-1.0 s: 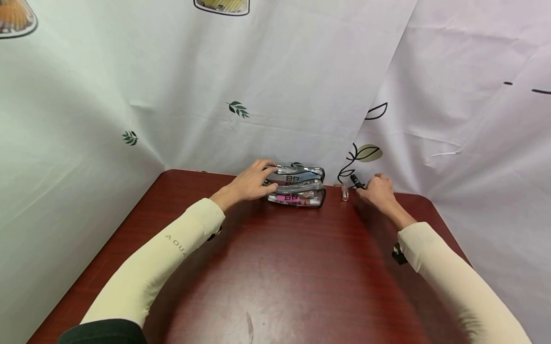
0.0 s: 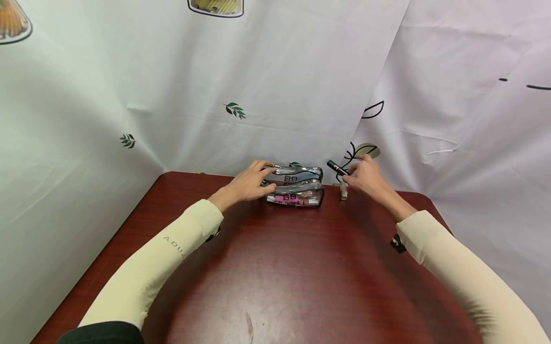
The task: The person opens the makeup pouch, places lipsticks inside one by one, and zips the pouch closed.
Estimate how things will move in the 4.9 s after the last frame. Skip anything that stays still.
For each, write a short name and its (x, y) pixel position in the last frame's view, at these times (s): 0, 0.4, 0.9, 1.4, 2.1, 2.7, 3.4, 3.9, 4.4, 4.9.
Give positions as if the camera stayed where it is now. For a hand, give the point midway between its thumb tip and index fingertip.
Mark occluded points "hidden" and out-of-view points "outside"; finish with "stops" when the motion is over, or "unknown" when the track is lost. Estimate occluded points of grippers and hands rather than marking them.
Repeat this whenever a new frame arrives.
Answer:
black lipstick tube: (338, 169) (331, 167) (319, 164) (304, 167) hidden hidden hidden hidden hidden hidden
right hand: (344, 177) (337, 174) (328, 171) (312, 173) (300, 177) (307, 174) (326, 171) (333, 176) (336, 183) (338, 189)

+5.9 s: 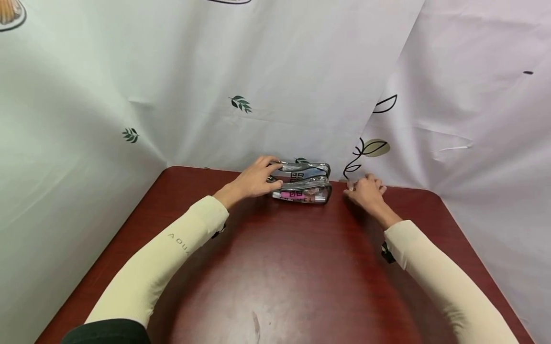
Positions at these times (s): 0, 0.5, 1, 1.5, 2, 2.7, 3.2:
pale pink lipstick tube: (351, 187) (352, 187) (353, 186) (358, 176) (347, 164) (319, 160) (299, 167)
right hand: (347, 195) (354, 196) (359, 196) (362, 184) (353, 169) (325, 162) (305, 169)

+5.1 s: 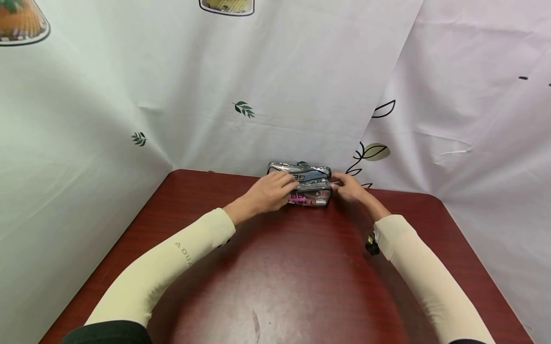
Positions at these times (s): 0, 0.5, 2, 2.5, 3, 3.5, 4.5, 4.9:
left hand: (290, 189) (289, 189) (284, 192) (295, 223) (295, 216) (298, 213) (297, 221) (296, 219)
right hand: (327, 183) (328, 190) (308, 220) stops

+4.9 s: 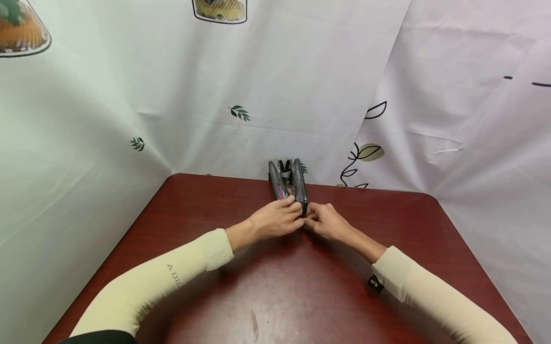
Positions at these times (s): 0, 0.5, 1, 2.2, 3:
left hand: (292, 219) (290, 222) (289, 196) (251, 171) (259, 187)
right hand: (301, 221) (299, 221) (296, 220) (312, 208) (324, 189)

